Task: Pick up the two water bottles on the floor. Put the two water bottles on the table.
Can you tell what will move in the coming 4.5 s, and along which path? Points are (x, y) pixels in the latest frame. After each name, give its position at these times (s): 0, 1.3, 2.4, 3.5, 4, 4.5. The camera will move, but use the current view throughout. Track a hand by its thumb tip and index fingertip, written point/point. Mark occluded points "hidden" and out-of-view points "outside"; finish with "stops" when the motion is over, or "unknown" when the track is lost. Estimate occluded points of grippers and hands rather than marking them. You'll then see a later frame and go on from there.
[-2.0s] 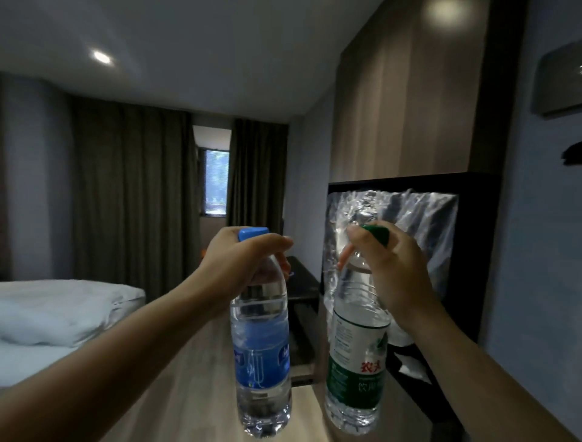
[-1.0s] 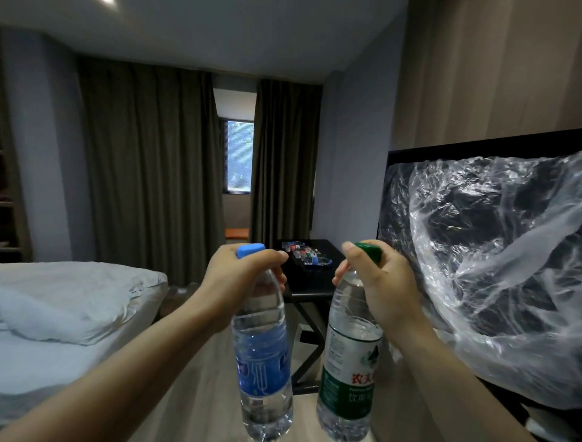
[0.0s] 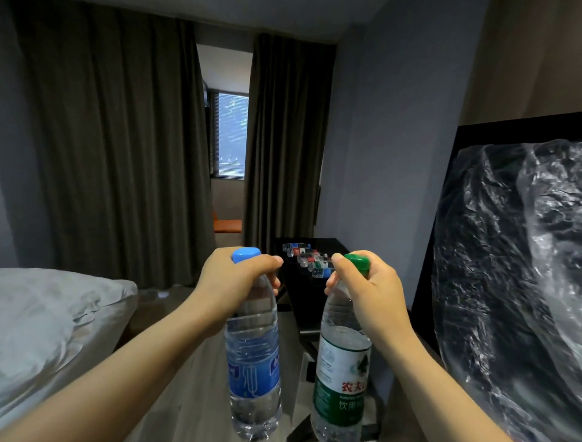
blue-label water bottle: (253, 354) (258, 246) (294, 250) (324, 271) (326, 281) (326, 285)
green-label water bottle: (343, 358) (289, 259) (311, 260) (336, 278) (340, 287) (339, 291)
left hand: (279, 257)/(274, 276) (273, 226)/(270, 228) (309, 241)/(308, 242) (343, 270)/(340, 268) (348, 278)/(343, 280) (348, 282)/(343, 284)
right hand: (334, 254)/(332, 271) (294, 228)/(293, 235) (326, 247)/(324, 253) (355, 275)/(353, 278) (359, 283)/(357, 288) (360, 287)/(361, 296)

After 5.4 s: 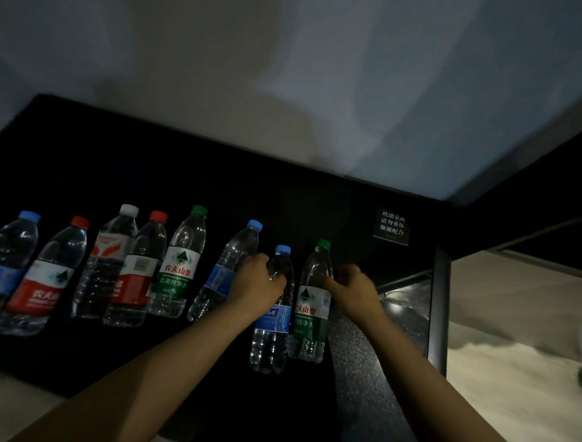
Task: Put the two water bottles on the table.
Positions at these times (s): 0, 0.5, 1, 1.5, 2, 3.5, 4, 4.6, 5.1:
blue-label water bottle: (274, 313) (248, 345) (248, 345) hidden hidden hidden hidden hidden hidden
green-label water bottle: (312, 303) (291, 344) (291, 344) hidden hidden hidden hidden hidden hidden
left hand: (282, 270)/(271, 260) (246, 326)/(240, 317) outside/(376, 408) outside unknown
right hand: (322, 274)/(336, 271) (320, 390)/(331, 352) outside unknown

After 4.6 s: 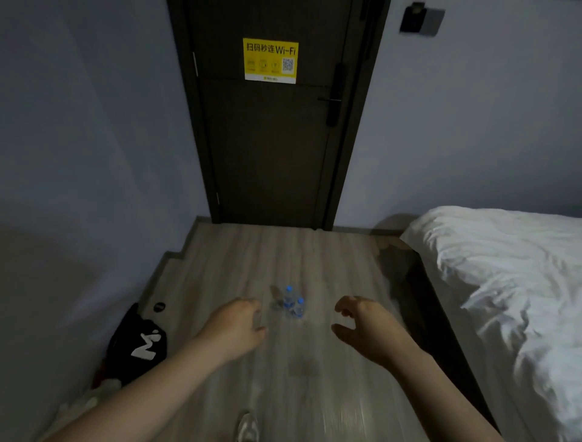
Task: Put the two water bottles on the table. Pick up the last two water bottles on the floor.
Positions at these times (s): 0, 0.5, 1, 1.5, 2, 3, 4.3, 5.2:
tall blue-label water bottle: (288, 299) (288, 299) (288, 299) (288, 299) (288, 299) (287, 297) (262, 136) (184, 39)
short blue-label water bottle: (299, 308) (299, 308) (299, 308) (299, 308) (299, 308) (301, 306) (295, 135) (231, 19)
left hand: (268, 326)/(261, 314) (270, 245)/(266, 241) (287, 239)/(281, 239) (284, 273)/(280, 271) (288, 297)/(283, 294) (291, 299)/(291, 289) (269, 121)/(266, 117) (194, 4)/outside
right hand: (330, 325)/(331, 308) (318, 254)/(321, 246) (327, 238)/(327, 233) (309, 270)/(310, 266) (298, 301)/(301, 291) (297, 301)/(297, 299) (288, 115)/(290, 114) outside

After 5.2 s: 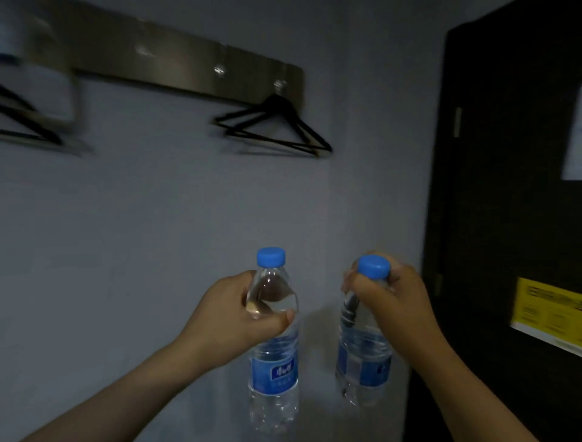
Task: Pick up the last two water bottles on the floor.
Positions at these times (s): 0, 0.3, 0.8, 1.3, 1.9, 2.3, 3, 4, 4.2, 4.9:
tall blue-label water bottle: (273, 344) (41, 364) hidden hidden hidden hidden hidden hidden hidden hidden
short blue-label water bottle: (366, 337) (188, 324) outside hidden hidden hidden hidden hidden hidden hidden
left hand: (287, 317)/(283, 299) (78, 316)/(80, 301) outside unknown
right hand: (347, 276)/(353, 284) (166, 265)/(181, 269) outside unknown

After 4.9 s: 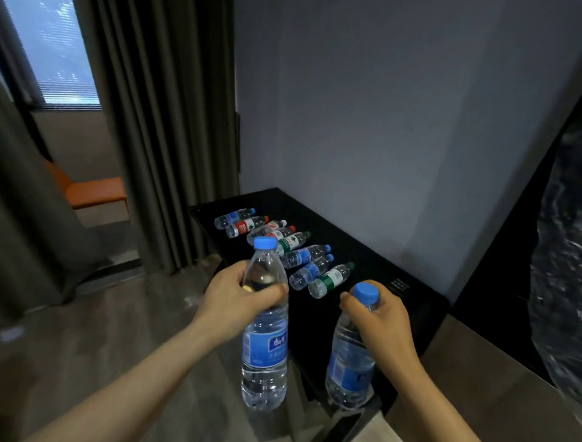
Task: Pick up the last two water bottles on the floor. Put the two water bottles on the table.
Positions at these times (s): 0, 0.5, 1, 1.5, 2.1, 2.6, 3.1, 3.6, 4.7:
tall blue-label water bottle: (266, 328) (278, 242) (288, 236) (310, 266) (293, 283) (294, 289) (294, 285) (294, 281) (269, 286)
short blue-label water bottle: (353, 349) (339, 289) (338, 293) (355, 311) (345, 317) (342, 323) (343, 320) (343, 318) (341, 304)
left hand: (284, 290)/(272, 282) (293, 244)/(287, 243) (307, 244)/(303, 244) (318, 275)/(314, 274) (293, 283)/(285, 291) (295, 284)/(280, 295) (295, 285)/(284, 293) (292, 285)/(280, 289) (226, 265)/(222, 265)
right hand: (342, 298)/(351, 307) (336, 257)/(340, 263) (344, 268)/(345, 270) (362, 288)/(364, 286) (346, 290)/(349, 294) (344, 295)/(354, 303) (341, 298)/(352, 304) (344, 300)/(359, 307) (266, 296)/(282, 288)

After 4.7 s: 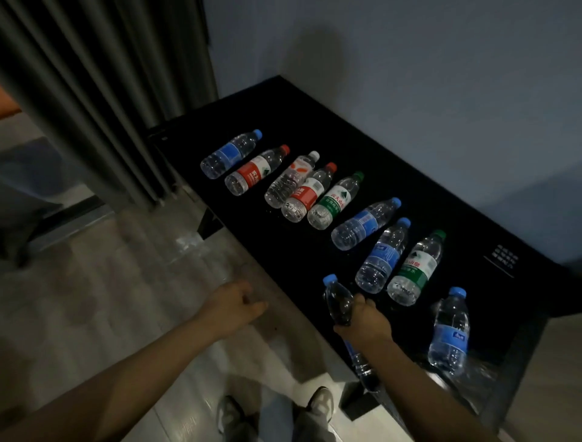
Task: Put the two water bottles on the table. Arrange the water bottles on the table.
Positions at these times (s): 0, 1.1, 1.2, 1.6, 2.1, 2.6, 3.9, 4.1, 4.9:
tall blue-label water bottle: (351, 334) (500, 336) (488, 331) (469, 327) (483, 321) (487, 320) stops
left hand: (264, 300)/(253, 294) (419, 296)/(400, 285) (419, 296)/(400, 283) (404, 294)/(387, 282) (409, 293)/(394, 281) (290, 271)/(278, 252) (211, 174)/(207, 165) (225, 160)/(221, 156) (283, 159)/(282, 157)
right hand: (333, 327)/(353, 303) (502, 307)/(513, 310) (491, 306)/(500, 310) (470, 304)/(484, 305) (482, 309)/(494, 288) (346, 290)/(349, 265) (255, 190)/(258, 179) (262, 175)/(267, 172) (302, 177)/(314, 175)

